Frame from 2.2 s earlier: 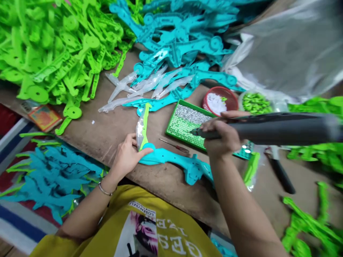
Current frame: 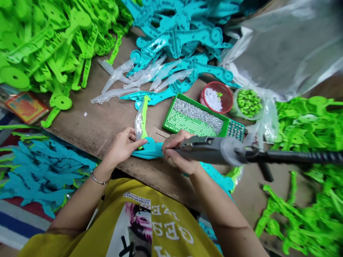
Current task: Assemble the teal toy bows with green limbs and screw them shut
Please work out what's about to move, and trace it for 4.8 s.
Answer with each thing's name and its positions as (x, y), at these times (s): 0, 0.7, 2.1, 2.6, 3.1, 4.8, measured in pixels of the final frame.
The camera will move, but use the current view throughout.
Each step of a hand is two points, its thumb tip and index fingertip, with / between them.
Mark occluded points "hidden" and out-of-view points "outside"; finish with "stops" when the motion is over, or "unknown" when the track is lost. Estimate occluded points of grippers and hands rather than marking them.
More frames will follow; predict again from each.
grey electric screwdriver: (212, 151) (237, 120) hidden (249, 120) (229, 118) (194, 178)
teal toy bow with green limbs: (203, 167) (194, 161) (193, 161) (189, 167) (190, 166) (189, 183)
left hand: (147, 140)/(138, 137) (148, 140)/(140, 137) (145, 140)/(139, 138) (144, 151)/(135, 150) (139, 160)/(133, 158) (138, 163)/(133, 156)
right hand: (165, 153)/(170, 147) (202, 114)/(208, 110) unknown

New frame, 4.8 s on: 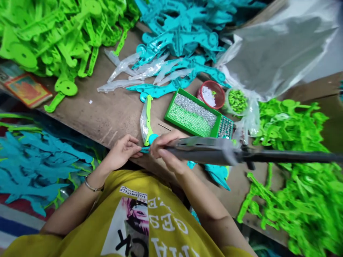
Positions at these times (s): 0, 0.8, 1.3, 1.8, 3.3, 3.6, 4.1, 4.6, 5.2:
grey electric screwdriver: (201, 151) (270, 131) stops
teal toy bow with green limbs: (191, 164) (200, 155) (204, 161) (198, 158) (198, 162) (198, 160) (175, 146) (180, 145) (205, 146)
left hand: (144, 148)/(137, 143) (147, 148)/(141, 147) (141, 160)/(144, 133) (138, 153)/(147, 134) (223, 198)/(214, 195) (228, 192)/(216, 187) (223, 205)/(210, 197) (170, 144)/(170, 131) (191, 143)/(183, 135)
right hand: (162, 148)/(164, 141) (221, 165)/(228, 164) (162, 160)/(163, 151) (160, 159)/(162, 154) (265, 184)/(243, 173) (261, 183)/(247, 175) (238, 178)/(234, 173) (205, 176)/(206, 167) (250, 169)/(252, 166)

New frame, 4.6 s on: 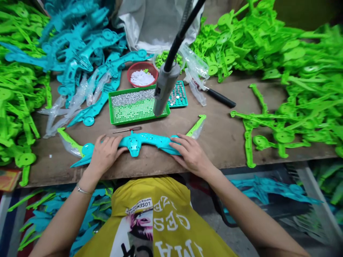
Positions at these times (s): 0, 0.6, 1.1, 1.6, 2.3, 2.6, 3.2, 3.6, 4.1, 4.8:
teal toy bow with green limbs: (134, 143) (133, 137) (126, 135) (127, 141) (117, 148) (119, 154) (118, 158) (119, 157) (120, 159) (146, 150)
left hand: (126, 148)/(122, 137) (121, 142)/(120, 137) (71, 155)/(71, 140) (80, 155)/(81, 149) (91, 153)/(87, 144) (119, 163)/(105, 145) (175, 152)/(173, 147) (189, 154)/(185, 142) (200, 151)/(192, 150) (183, 162)/(182, 140)
right hand: (174, 154)/(168, 146) (180, 129)/(178, 125) unknown

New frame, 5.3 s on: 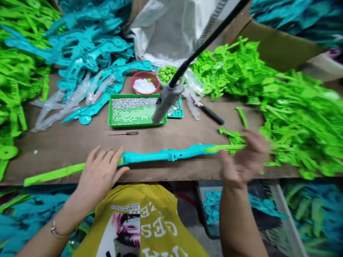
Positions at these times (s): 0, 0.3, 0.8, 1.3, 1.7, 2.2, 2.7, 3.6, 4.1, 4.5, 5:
teal toy bow with green limbs: (173, 155) (176, 152) (189, 151) (186, 150) (175, 150) (170, 151) (168, 148) (134, 146) stops
left hand: (127, 164)/(125, 149) (141, 159)/(139, 154) (191, 155)/(186, 153) (186, 154)/(184, 148) (152, 157)/(154, 139) (107, 156)/(109, 152) (110, 157)/(104, 155) (148, 152)/(146, 138) (144, 147)/(145, 127) (148, 148)/(144, 129) (147, 147)/(144, 132)
right hand: (222, 147)/(229, 123) (197, 156)/(197, 146) (198, 153)/(195, 147) (199, 152)/(197, 145) (197, 154)/(195, 147) (117, 161)/(113, 147) (115, 158)/(116, 148) (174, 129)/(170, 123) (151, 87)/(147, 87) (148, 88)/(145, 88) (152, 86)/(149, 88)

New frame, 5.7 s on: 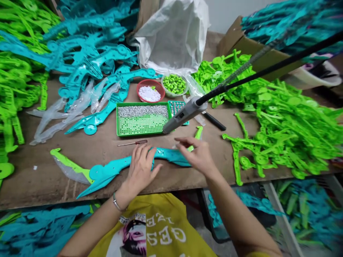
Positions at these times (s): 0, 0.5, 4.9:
left hand: (158, 162)/(157, 149) (158, 164)/(157, 151) (163, 197)/(165, 183)
right hand: (179, 142)/(175, 140) (173, 152)/(172, 154) (276, 198)/(281, 207)

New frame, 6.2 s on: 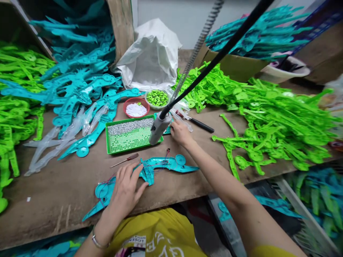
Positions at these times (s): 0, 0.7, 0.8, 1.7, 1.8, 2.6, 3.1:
teal bow half-shell with wires: (147, 169) (143, 170) (142, 172) (144, 173) (144, 173) (143, 173) (141, 176)
left hand: (144, 180)/(144, 166) (164, 167)/(161, 163) (162, 162)/(160, 163) (170, 171)/(167, 158) (170, 171)/(168, 160) (159, 162)/(163, 162) (160, 173)/(161, 161)
right hand: (173, 128)/(169, 129) (169, 126)/(167, 127) (170, 126)/(168, 127) (175, 176)/(173, 176) (177, 176)/(176, 176) (175, 171)/(172, 170) (173, 170)/(170, 170)

